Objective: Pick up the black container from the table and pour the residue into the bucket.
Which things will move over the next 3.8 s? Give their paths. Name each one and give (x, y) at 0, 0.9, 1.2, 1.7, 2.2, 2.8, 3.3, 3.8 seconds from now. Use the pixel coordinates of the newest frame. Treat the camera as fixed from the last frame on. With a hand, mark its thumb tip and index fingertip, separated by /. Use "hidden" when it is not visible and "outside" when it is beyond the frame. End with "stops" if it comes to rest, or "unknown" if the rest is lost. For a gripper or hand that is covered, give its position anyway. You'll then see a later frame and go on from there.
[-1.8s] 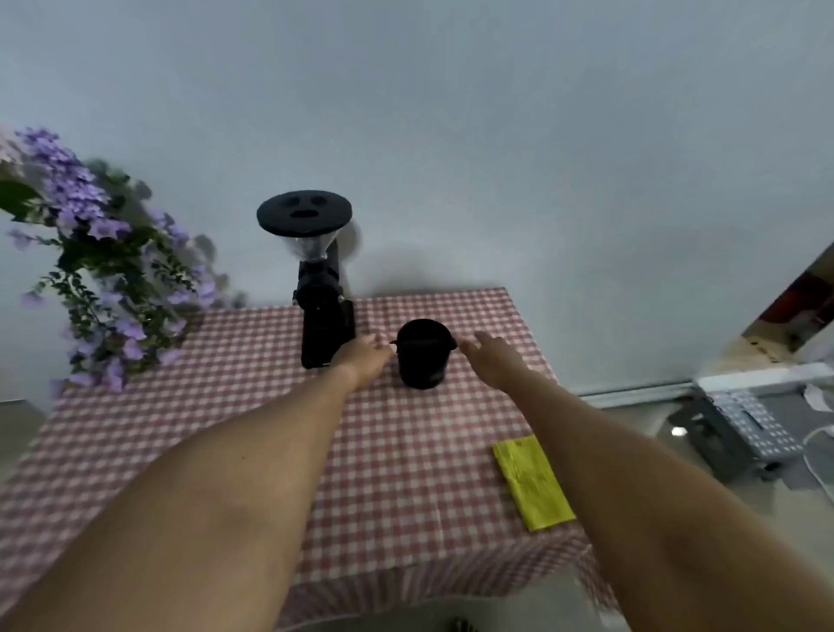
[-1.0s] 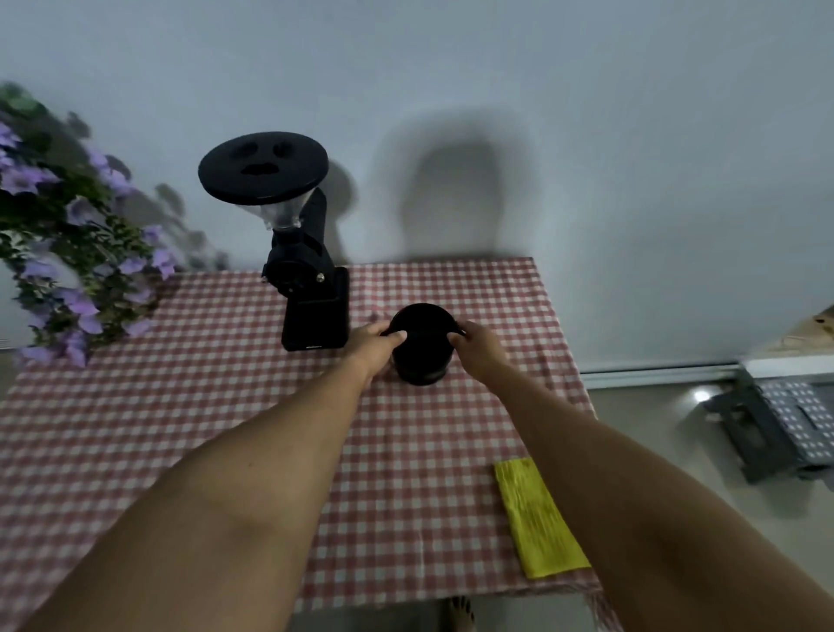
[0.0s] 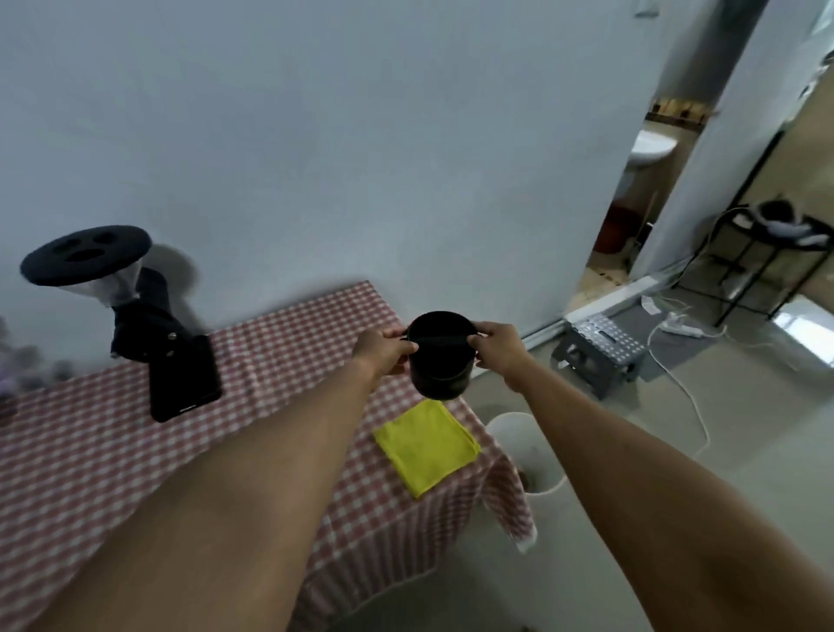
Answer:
black container: (442, 354) (603, 348) (593, 348) (559, 392) (536, 434) (523, 440) (523, 437) (550, 414)
left hand: (414, 351)/(409, 335) (595, 319)/(580, 329) (587, 334)/(582, 339) (560, 385)/(545, 379) (543, 428)/(523, 419) (533, 460)/(524, 430) (531, 463)/(531, 432) (556, 410)/(537, 403)
right hand: (474, 342)/(460, 329) (634, 337)/(619, 331) (621, 336)/(607, 325) (578, 379)/(568, 372) (559, 431)/(551, 426) (567, 458)/(566, 437) (563, 459)/(564, 437) (567, 419)/(569, 406)

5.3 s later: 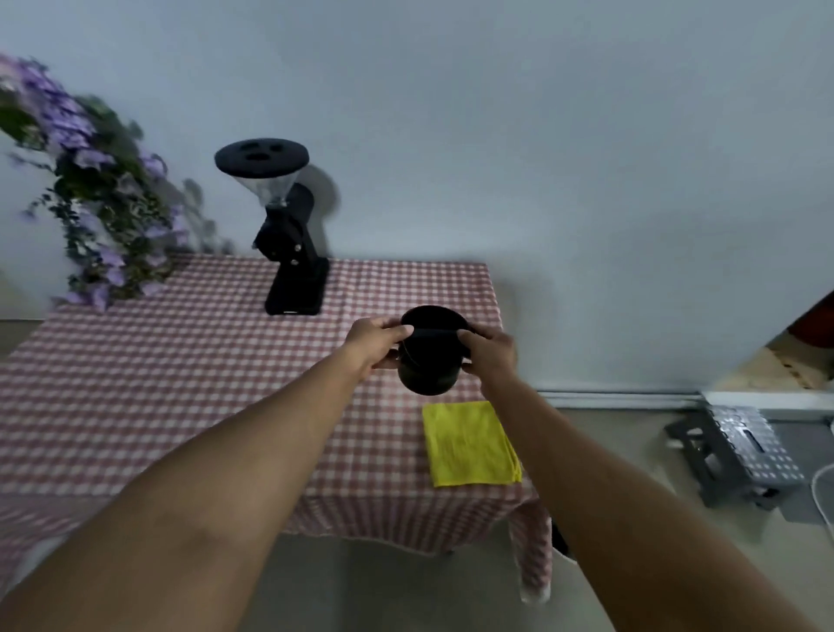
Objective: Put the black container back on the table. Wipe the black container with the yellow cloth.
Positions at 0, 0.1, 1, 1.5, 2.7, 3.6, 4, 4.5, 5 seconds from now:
black container: (431, 349) (407, 354) (383, 363) (391, 363) (395, 373) (387, 375) (387, 376) (385, 352) (380, 353)
yellow cloth: (469, 443) (469, 443) (469, 443) (469, 443) (424, 367) (419, 364) (420, 362) (414, 344) (417, 350)
left hand: (410, 330)/(405, 326) (387, 335)/(383, 330) (362, 356)/(359, 344) (399, 354)/(403, 337) (391, 355)/(388, 345) (380, 363)/(386, 346) (389, 351)/(382, 346) (390, 358)/(387, 341) (379, 362)/(377, 346)
right hand: (457, 335)/(457, 327) (434, 341)/(435, 332) (406, 356)/(415, 347) (454, 395)/(479, 386) (414, 351)/(404, 351) (413, 359)/(413, 344) (416, 366)/(415, 362) (395, 360)/(399, 338) (400, 341)/(404, 326)

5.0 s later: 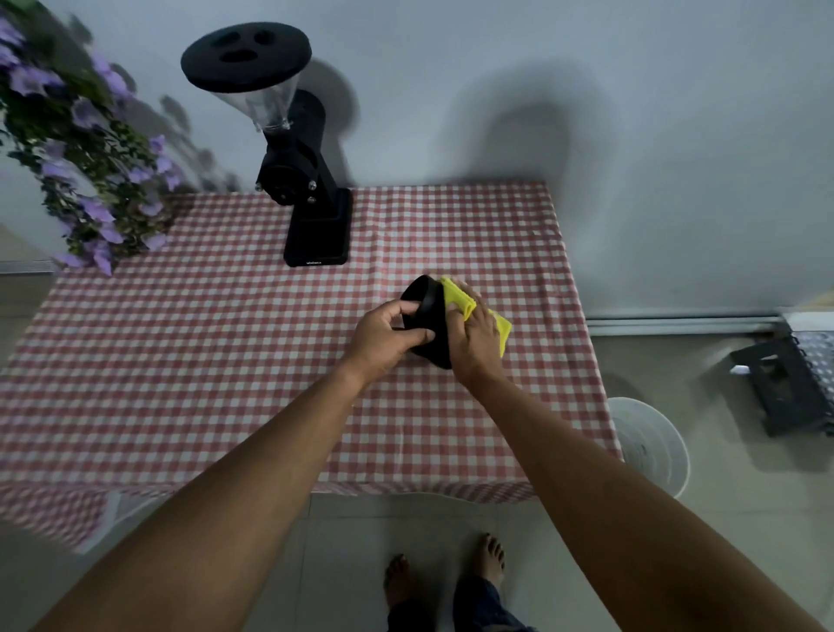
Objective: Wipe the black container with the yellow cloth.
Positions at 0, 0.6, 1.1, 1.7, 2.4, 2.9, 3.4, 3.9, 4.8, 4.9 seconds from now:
black container: (430, 321) (425, 328) (408, 312) (422, 315) (418, 321) (412, 332) (419, 331) (405, 332) (409, 319) (416, 319)
yellow cloth: (474, 313) (469, 313) (448, 300) (472, 308) (456, 300) (452, 301) (462, 307) (448, 309) (462, 321) (462, 318)
left hand: (430, 333)/(425, 311) (420, 309)/(409, 288) (409, 330)/(410, 323) (407, 330)/(410, 325) (402, 292)/(392, 292) (413, 319)/(415, 312) (405, 311)/(400, 310) (400, 309)/(393, 314) (389, 339)/(379, 293) (385, 332)/(385, 301)
right hand: (455, 307)/(457, 283) (458, 323)/(455, 299) (426, 328)/(426, 293) (450, 308)/(455, 286) (453, 315)/(455, 286) (432, 317)/(435, 291) (458, 324)/(461, 298) (435, 336)/(431, 300) (449, 322)/(447, 310) (452, 319)/(450, 316)

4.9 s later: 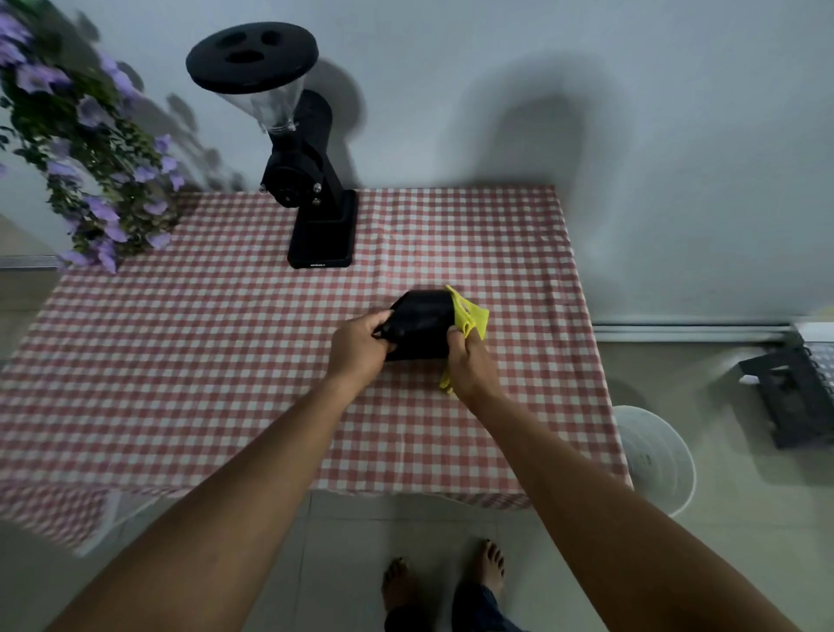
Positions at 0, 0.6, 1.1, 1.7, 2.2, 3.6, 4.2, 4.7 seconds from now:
black container: (420, 326) (420, 328) (415, 336) (421, 330) (442, 337) (410, 338) (415, 333) (423, 334)
yellow cloth: (467, 326) (464, 304) (462, 312) (470, 315) (481, 299) (455, 320) (462, 322) (453, 307)
left hand: (387, 339)/(389, 307) (401, 326)/(405, 304) (408, 321)/(407, 309) (421, 308)/(428, 307) (418, 318)/(429, 305) (411, 314)/(415, 312) (389, 325)/(396, 323) (394, 315)/(410, 315)
right hand: (456, 327)/(454, 324) (452, 318)/(453, 288) (443, 339)/(441, 301) (443, 325)/(445, 298) (491, 263)/(468, 291) (429, 339)/(431, 303) (441, 329)/(443, 299) (467, 301)/(454, 286)

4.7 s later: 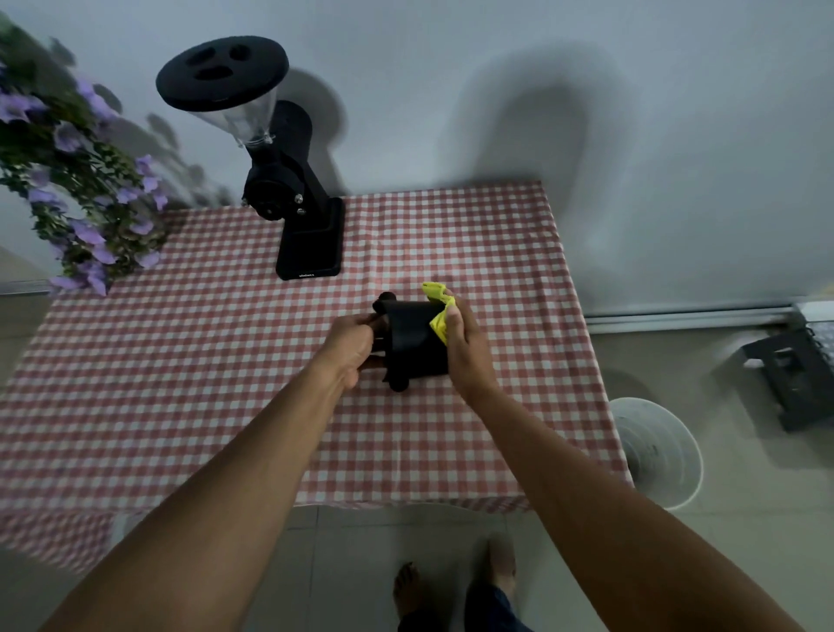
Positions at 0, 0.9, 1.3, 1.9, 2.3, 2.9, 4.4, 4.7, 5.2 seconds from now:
black container: (413, 340) (423, 332) (426, 339) (432, 340) (436, 344) (427, 322) (425, 320) (434, 338) (427, 340)
yellow cloth: (440, 311) (453, 335) (468, 358) (475, 349) (459, 307) (479, 291) (456, 371) (474, 349) (461, 317)
left hand: (383, 323)/(398, 322) (414, 314)/(404, 313) (403, 338)/(409, 301) (409, 346)/(408, 308) (421, 306)/(422, 326) (410, 321)/(413, 316) (407, 314)/(404, 293) (422, 299)/(427, 312) (407, 318)/(409, 323)
right hand: (453, 305)/(441, 290) (456, 323)/(449, 304) (473, 332)/(460, 338) (475, 322)/(478, 347) (466, 309)/(459, 306) (486, 283)/(478, 304) (463, 334)/(465, 343) (472, 315)/(470, 328) (463, 307)/(460, 312)

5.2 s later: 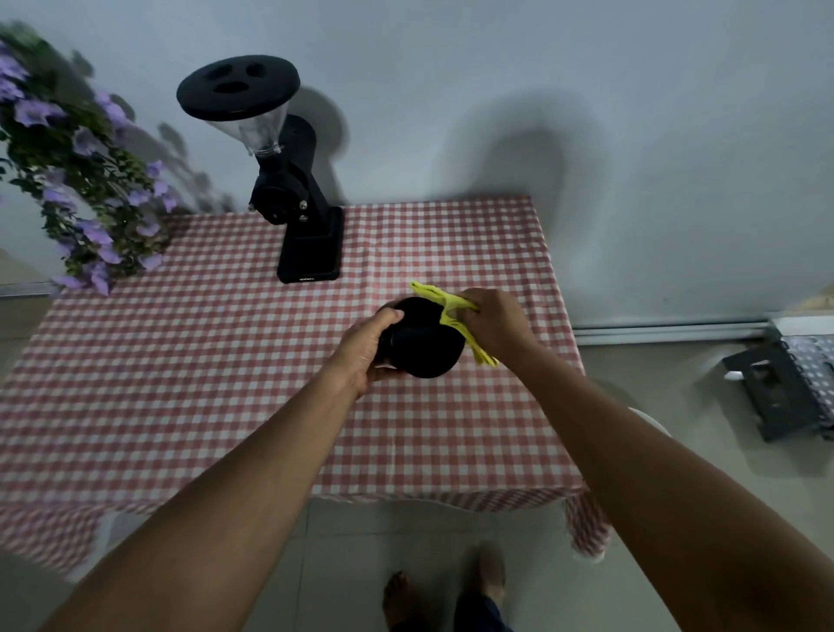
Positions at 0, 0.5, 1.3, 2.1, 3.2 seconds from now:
black container: (422, 337) (413, 353) (422, 354) (413, 354) (446, 359)
yellow cloth: (455, 317) (448, 331) (449, 332) (456, 354) (480, 339)
left hand: (405, 316)/(405, 321) (410, 323)/(416, 339) (409, 329)/(405, 339) (403, 331)/(400, 345) (438, 341)/(429, 325)
right hand: (456, 307)/(454, 312) (429, 359)/(431, 323) (467, 359)/(451, 339) (460, 335)/(452, 331) (481, 319)/(479, 324)

